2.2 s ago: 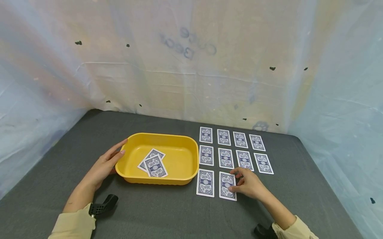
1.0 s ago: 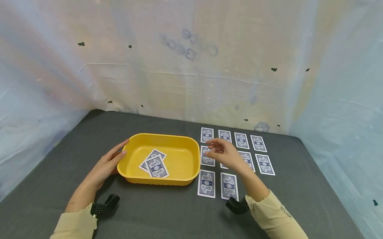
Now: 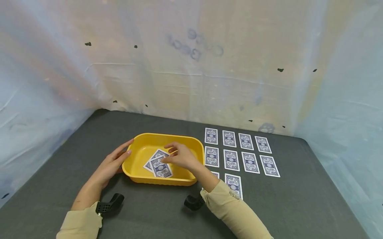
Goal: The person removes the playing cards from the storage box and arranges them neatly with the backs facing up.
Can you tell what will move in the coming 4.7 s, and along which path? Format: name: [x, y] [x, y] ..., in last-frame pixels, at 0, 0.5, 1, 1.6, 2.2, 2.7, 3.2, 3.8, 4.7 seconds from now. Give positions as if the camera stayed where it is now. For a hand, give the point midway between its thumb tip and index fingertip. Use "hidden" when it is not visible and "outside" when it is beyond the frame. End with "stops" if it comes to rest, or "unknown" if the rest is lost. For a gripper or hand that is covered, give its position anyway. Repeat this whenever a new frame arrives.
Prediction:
blue-backed playing card: [161, 167] [162, 167] [162, 167] [165, 167] [174, 162] [190, 159] [206, 165] [221, 171] [241, 182]
right hand: [160, 155] [155, 165] [158, 168] [163, 165] [173, 157] [189, 154] [205, 161] [221, 166] [241, 176]

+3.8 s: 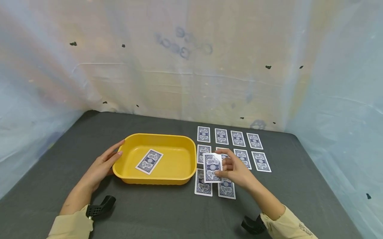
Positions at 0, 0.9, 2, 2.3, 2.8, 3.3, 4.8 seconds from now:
blue-backed playing card: [213, 168] [233, 178] [248, 186] stops
right hand: [213, 164] [233, 173] [247, 182] [248, 181] [248, 183] [240, 170] [175, 144]

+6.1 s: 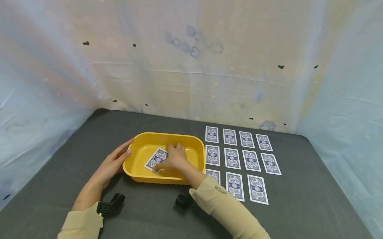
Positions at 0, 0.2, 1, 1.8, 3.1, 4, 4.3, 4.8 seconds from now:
blue-backed playing card: [157, 161] [157, 161] [150, 166] [153, 162] [195, 160] [226, 166] [236, 168] [254, 171]
right hand: [157, 158] [158, 161] [151, 165] [153, 158] [197, 155] [227, 161] [238, 163] [257, 165]

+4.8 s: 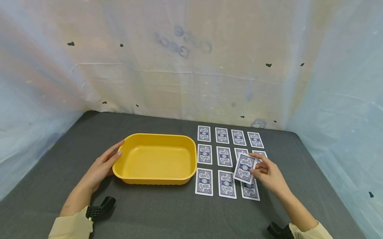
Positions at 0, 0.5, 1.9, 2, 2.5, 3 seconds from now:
blue-backed playing card: [245, 169] [258, 173] [271, 187] stops
right hand: [248, 163] [260, 166] [268, 180] [268, 180] [268, 179] [267, 171]

